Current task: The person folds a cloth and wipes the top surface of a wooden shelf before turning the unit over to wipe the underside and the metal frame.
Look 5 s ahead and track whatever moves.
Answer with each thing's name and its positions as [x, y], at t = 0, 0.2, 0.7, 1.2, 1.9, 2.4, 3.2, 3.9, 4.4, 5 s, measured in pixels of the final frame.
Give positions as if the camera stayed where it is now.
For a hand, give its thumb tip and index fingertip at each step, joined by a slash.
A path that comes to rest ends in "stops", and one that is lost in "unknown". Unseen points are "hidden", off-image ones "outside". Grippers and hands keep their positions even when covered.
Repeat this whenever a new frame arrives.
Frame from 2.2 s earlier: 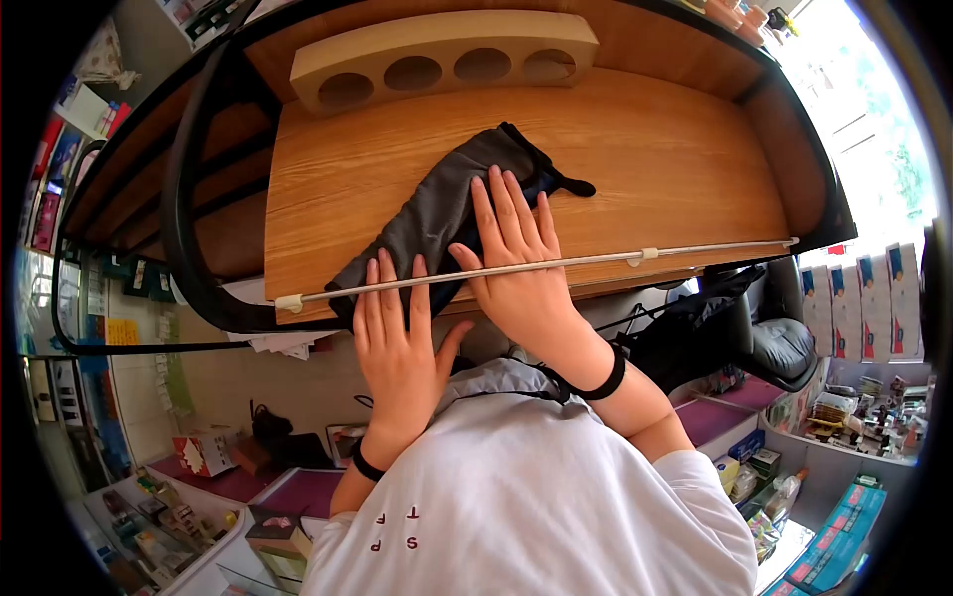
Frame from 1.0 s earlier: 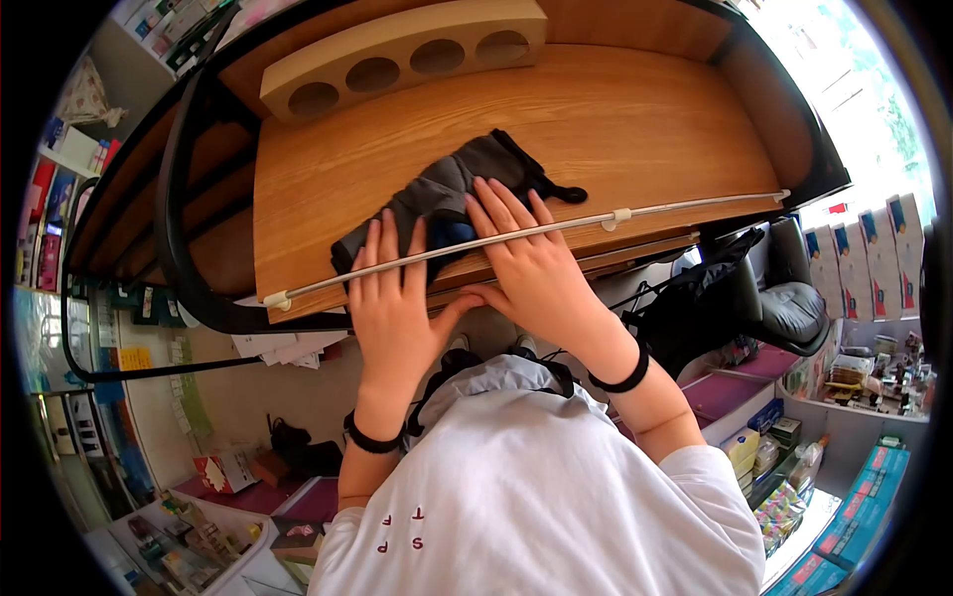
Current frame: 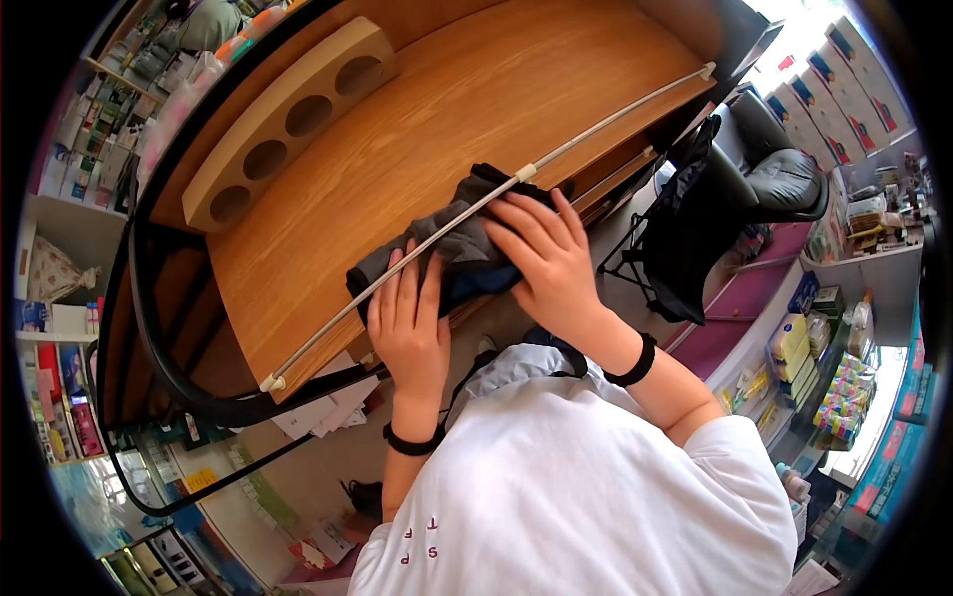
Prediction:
gray and blue cloth: [454, 250] [423, 287] [524, 246] [623, 177] [646, 113] [642, 92] [667, 134] [589, 54] [540, 80] [431, 124]
left hand: [433, 298]/[435, 253] [385, 322]/[374, 283] [485, 266]/[486, 231] [555, 216]/[570, 177] [612, 166]/[621, 105] [628, 131]/[627, 83] [642, 157]/[647, 135] [623, 98]/[574, 79] [533, 106]/[502, 129] [394, 162]/[373, 199]
right hand: [523, 262]/[491, 223] [493, 282]/[461, 255] [602, 256]/[580, 227] [673, 175]/[665, 149] [698, 112]/[671, 68] [671, 102]/[657, 39] [710, 132]/[672, 98] [644, 55]/[613, 25] [607, 73]/[570, 52] [490, 92]/[446, 90]

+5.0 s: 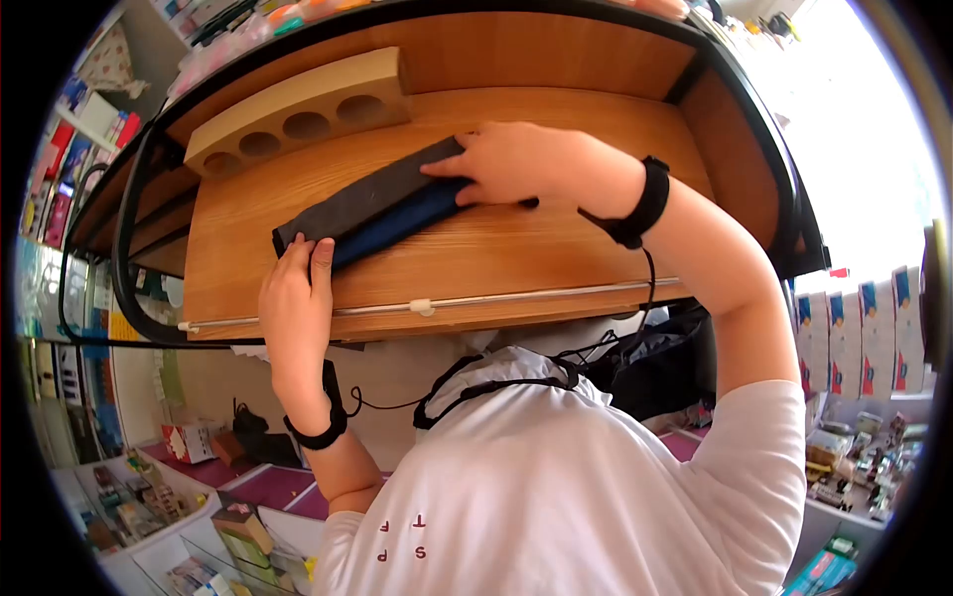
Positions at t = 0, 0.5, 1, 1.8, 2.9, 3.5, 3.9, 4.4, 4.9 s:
gray and blue cloth: [387, 204] [583, 213] [615, 236] [529, 224] [709, 268] [510, 309] [423, 335] [568, 319] [671, 310]
left hand: [323, 235]/[310, 244] [562, 273]/[535, 238] [590, 295]/[568, 265] [497, 268]/[469, 241] [665, 269]/[670, 248] [409, 337]/[446, 319] [347, 360]/[344, 361] [504, 318]/[527, 291] [618, 311]/[659, 295]
right hand: [462, 197]/[431, 169] [651, 216]/[652, 203] [674, 241]/[668, 188] [596, 206]/[577, 192] [709, 314]/[728, 280] [564, 315]/[533, 279] [486, 336]/[444, 324] [612, 335]/[598, 309] [691, 337]/[700, 302]

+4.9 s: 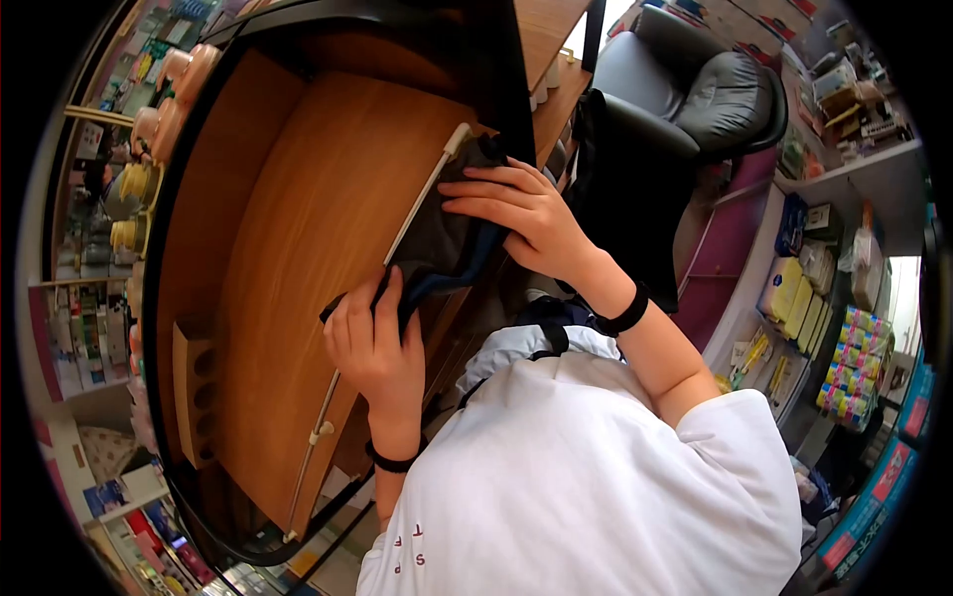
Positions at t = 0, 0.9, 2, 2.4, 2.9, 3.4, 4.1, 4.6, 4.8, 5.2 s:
gray and blue cloth: [439, 246] [490, 180] [491, 202] [482, 191] [362, 315] [261, 310] [251, 253] [257, 270] [274, 289] [298, 386]
left hand: [403, 305]/[395, 269] [443, 258]/[472, 211] [446, 268]/[466, 222] [439, 271]/[455, 227] [350, 411]/[337, 370] [268, 382]/[247, 350] [257, 308]/[245, 311] [254, 322]/[243, 297] [255, 334]/[257, 317] [273, 422]/[261, 405]
right hand: [512, 221]/[455, 204] [548, 162]/[523, 118] [560, 193]/[535, 145] [535, 177]/[503, 122] [405, 230]/[342, 231] [314, 271]/[275, 275] [276, 237]/[240, 233] [312, 259]/[267, 249] [316, 241]/[285, 262] [323, 324]/[308, 347]

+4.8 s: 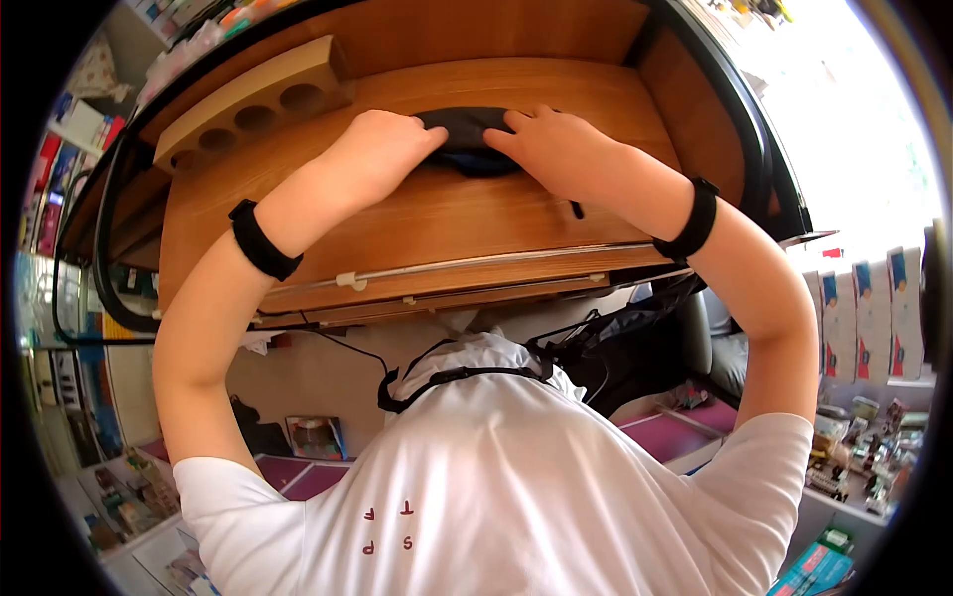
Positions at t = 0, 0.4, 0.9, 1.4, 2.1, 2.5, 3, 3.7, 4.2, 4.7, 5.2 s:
gray and blue cloth: [469, 139] [423, 234] [295, 299] [190, 319] [160, 333] [155, 335] [137, 322] [122, 299] [123, 294] [118, 273] [120, 212]
left hand: [407, 142]/[425, 134] [344, 229]/[360, 202] [251, 333]/[243, 314] [183, 346]/[174, 331] [173, 376]/[160, 359] [157, 370]/[147, 355] [120, 342]/[116, 337] [128, 304]/[118, 289] [139, 304]/[120, 279] [138, 259]/[126, 249] [145, 196]/[138, 194]
right hand: [542, 161]/[498, 136] [520, 227]/[473, 221] [402, 260]/[343, 261] [237, 312]/[200, 298] [184, 318]/[153, 315] [182, 318]/[165, 320] [170, 319]/[155, 311] [136, 337]/[119, 311] [129, 330]/[113, 304] [111, 310]/[106, 282] [97, 245]/[97, 230]

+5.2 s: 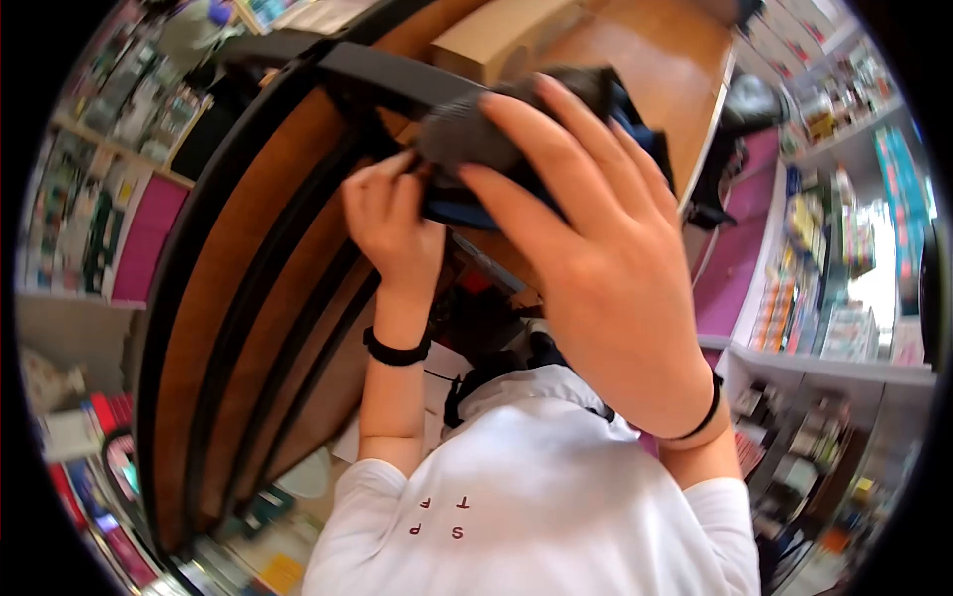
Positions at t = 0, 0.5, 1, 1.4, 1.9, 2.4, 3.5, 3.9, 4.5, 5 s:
gray and blue cloth: [499, 142] [410, 181] [337, 276] [325, 289] [331, 304] [296, 338] [325, 308] [296, 397] [252, 535] [253, 553]
left hand: [422, 175]/[424, 161] [360, 253]/[367, 237] [298, 352]/[307, 303] [303, 367]/[299, 323] [313, 357]/[321, 339] [290, 410]/[263, 364] [311, 369]/[279, 335] [320, 441]/[293, 422] [295, 553]/[266, 546] [294, 555]/[266, 556]
right hand: [522, 223]/[503, 177] [429, 244]/[413, 209] [363, 268]/[344, 246] [349, 271]/[336, 258] [386, 235]/[346, 226] [341, 294]/[295, 296] [375, 259]/[325, 255] [313, 351]/[270, 358] [235, 515]/[220, 526] [223, 543]/[219, 553]

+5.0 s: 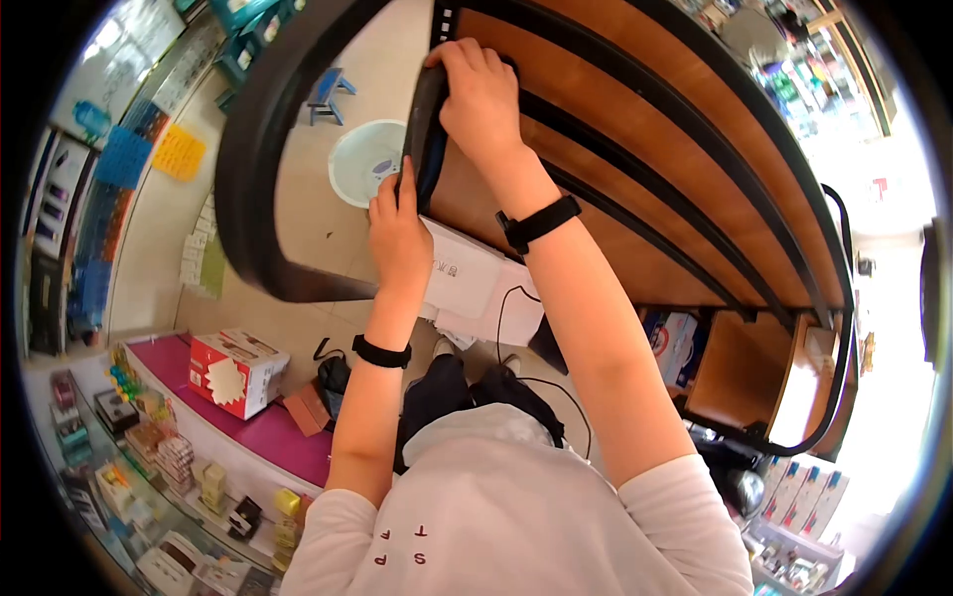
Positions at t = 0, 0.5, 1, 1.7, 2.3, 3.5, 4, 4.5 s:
gray and blue cloth: [426, 134] [553, 172] [551, 195] [691, 279] [769, 328] [816, 288] [829, 309] [812, 281]
left hand: [409, 211]/[409, 158] [516, 239]/[535, 198] [499, 238]/[519, 200] [629, 318]/[648, 293] [719, 339]/[745, 332] [790, 283]/[819, 271] [812, 309]/[831, 308] [789, 264]/[812, 253]
right hand: [456, 79]/[435, 62] [585, 144]/[576, 127] [595, 164]/[596, 154] [732, 274]/[734, 273] [783, 335]/[789, 321] [809, 302]/[833, 299] [820, 330]/[841, 319] [803, 305]/[833, 295]

